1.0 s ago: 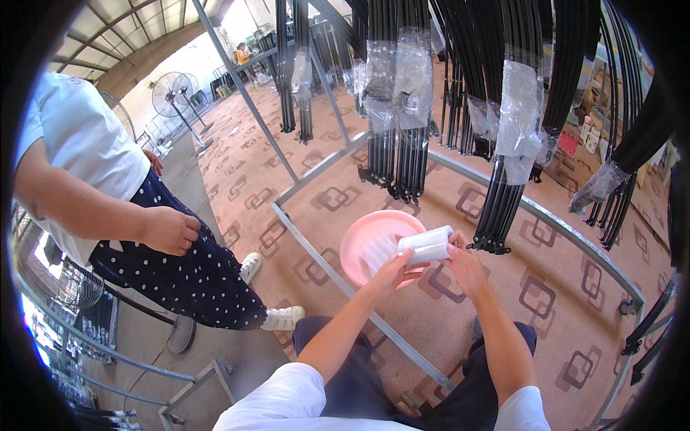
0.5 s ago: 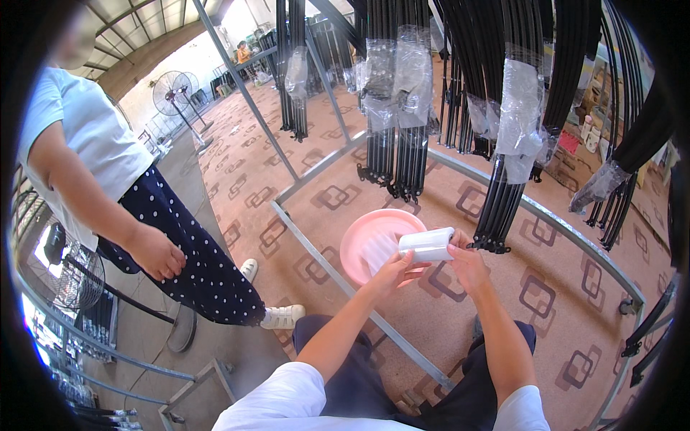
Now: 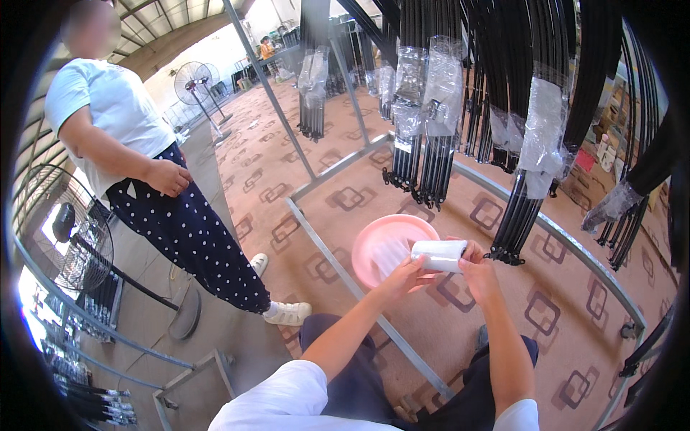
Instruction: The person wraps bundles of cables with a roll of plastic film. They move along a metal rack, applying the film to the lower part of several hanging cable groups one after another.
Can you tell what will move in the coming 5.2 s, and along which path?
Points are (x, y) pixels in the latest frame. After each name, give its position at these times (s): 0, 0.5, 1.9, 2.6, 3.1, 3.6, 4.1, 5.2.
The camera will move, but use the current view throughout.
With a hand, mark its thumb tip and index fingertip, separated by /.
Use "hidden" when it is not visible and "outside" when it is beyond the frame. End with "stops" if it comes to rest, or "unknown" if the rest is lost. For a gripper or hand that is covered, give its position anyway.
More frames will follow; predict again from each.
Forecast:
roll of plastic film: (440, 255) (436, 256) (424, 252) (428, 254) (428, 252) (448, 255) (452, 272) (443, 258)
left hand: (423, 255)/(434, 249) (419, 257)/(431, 253) (400, 247)/(419, 240) (405, 248)/(425, 241) (407, 250)/(427, 243) (438, 281)/(450, 266) (448, 299)/(452, 278) (432, 265)/(438, 259)
right hand: (457, 263)/(468, 262) (453, 266)/(462, 262) (444, 264)/(452, 264) (446, 264)/(454, 263) (449, 260)/(457, 261) (455, 254)/(462, 242) (465, 263)/(466, 257) (463, 259)/(459, 250)

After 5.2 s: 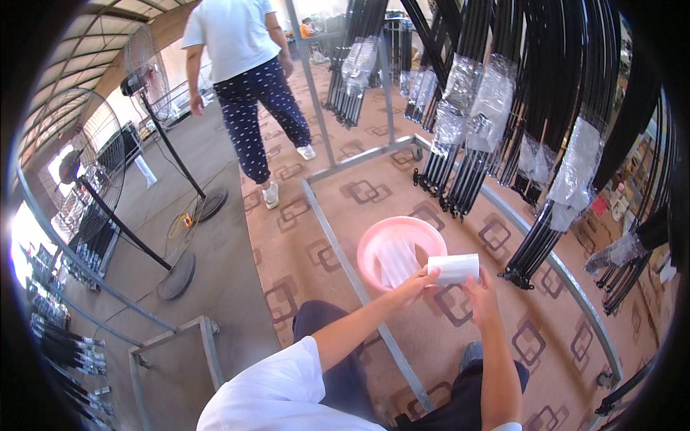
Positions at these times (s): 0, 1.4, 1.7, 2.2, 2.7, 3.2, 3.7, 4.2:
left hand: (442, 274)/(447, 269) (441, 285)/(442, 258) (440, 283)/(439, 259) (437, 274)/(440, 264) (432, 264)/(443, 260) (439, 275)/(441, 257) (440, 276)/(442, 259) (433, 265)/(440, 261)

